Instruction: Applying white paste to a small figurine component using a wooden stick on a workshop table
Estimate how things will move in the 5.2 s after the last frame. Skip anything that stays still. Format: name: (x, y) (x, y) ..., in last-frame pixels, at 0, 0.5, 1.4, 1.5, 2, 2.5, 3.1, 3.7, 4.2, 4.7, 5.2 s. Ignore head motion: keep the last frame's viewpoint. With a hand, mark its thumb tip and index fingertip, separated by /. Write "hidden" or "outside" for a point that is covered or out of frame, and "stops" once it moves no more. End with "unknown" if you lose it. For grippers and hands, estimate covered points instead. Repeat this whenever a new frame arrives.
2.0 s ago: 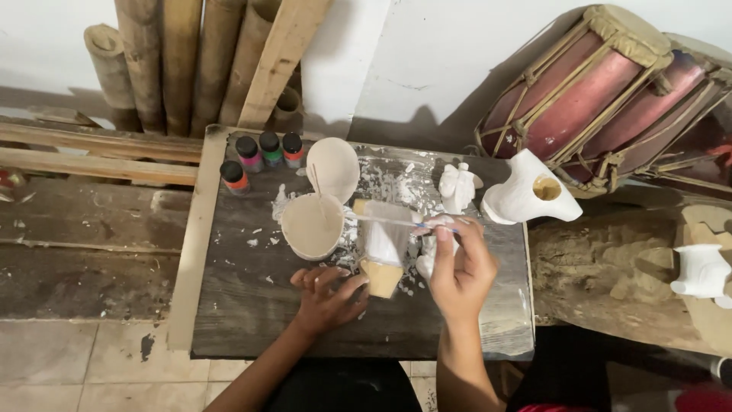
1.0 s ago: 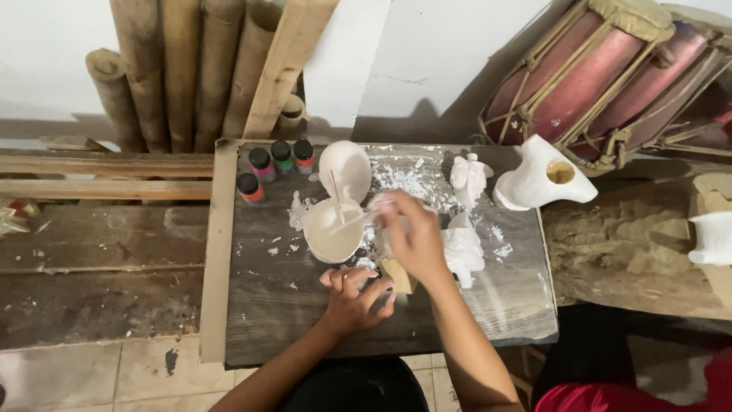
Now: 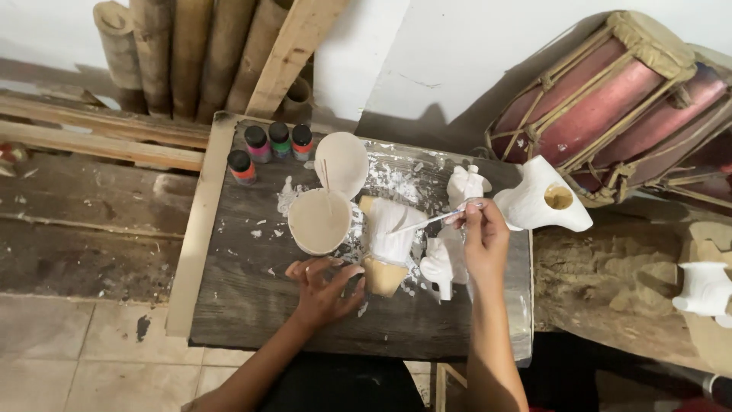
thin paste-covered applicator stick: (430, 221) (415, 217) (413, 235) (420, 226) (421, 199) (430, 207) (443, 220) (439, 244) (431, 199) (422, 222) (437, 215)
left hand: (362, 280)/(358, 273) (356, 273)/(349, 269) (350, 269)/(346, 265) (351, 269)/(349, 265) (355, 277)/(353, 273) (367, 286)/(368, 280) (365, 287)/(366, 283) (371, 292)/(368, 283) (378, 298)/(382, 278) (381, 300)/(380, 274) (380, 297)/(372, 271)
right hand: (473, 205)/(464, 210) (447, 203)/(437, 208) (439, 225)/(431, 230) (439, 216)/(431, 220) (446, 189)/(434, 193) (470, 200)/(457, 201) (477, 211)/(464, 213) (476, 237)/(465, 238) (465, 182)/(453, 188) (444, 205)/(429, 206) (469, 187)/(458, 197)

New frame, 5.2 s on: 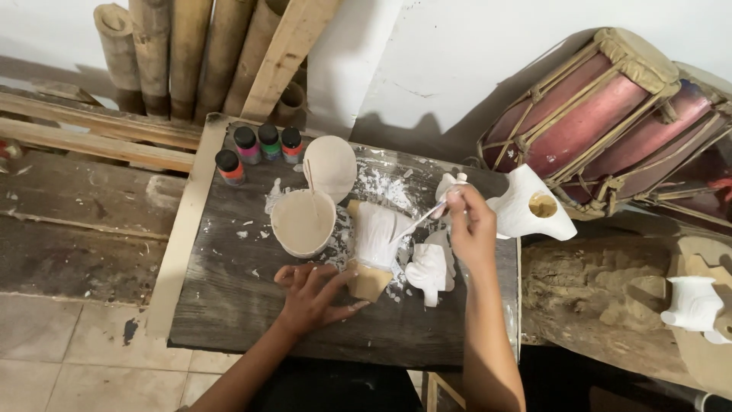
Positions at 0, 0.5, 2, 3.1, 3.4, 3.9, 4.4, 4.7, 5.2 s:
thin paste-covered applicator stick: (421, 220) (388, 177) (502, 256) (484, 189) (448, 185) (444, 185) (431, 199) (437, 200) (446, 202)
wooden figurine torso partly coated white: (376, 246) (376, 246) (384, 237) (401, 223) (409, 229) (406, 228) (400, 235) (390, 232) (392, 236)
left hand: (363, 301)/(356, 274) (369, 298)/(344, 283) (381, 293)/(348, 261) (390, 269)/(360, 235) (391, 271)/(359, 237) (395, 263)/(360, 230) (392, 267)/(353, 231) (391, 268)/(352, 231) (390, 274)/(352, 235)
right hand: (453, 193)/(442, 202) (410, 148)/(402, 151) (565, 255)/(555, 253) (538, 191)/(526, 192) (505, 181)/(491, 183) (507, 184)/(489, 182) (498, 198)/(482, 196) (505, 203)/(489, 197) (517, 211)/(502, 205)

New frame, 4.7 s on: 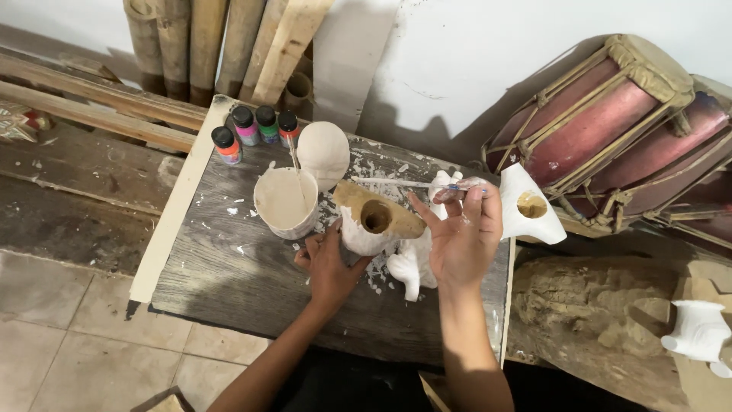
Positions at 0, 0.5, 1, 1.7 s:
thin paste-covered applicator stick: (412, 183) (420, 186) (371, 205) hidden
left hand: (372, 257)/(337, 217) (369, 262)/(335, 220) (309, 270)/(274, 245) (279, 249)/(245, 202)
right hand: (479, 190)/(464, 184) (490, 199)/(477, 193) (417, 224)/(416, 208) (282, 207)/(273, 205)

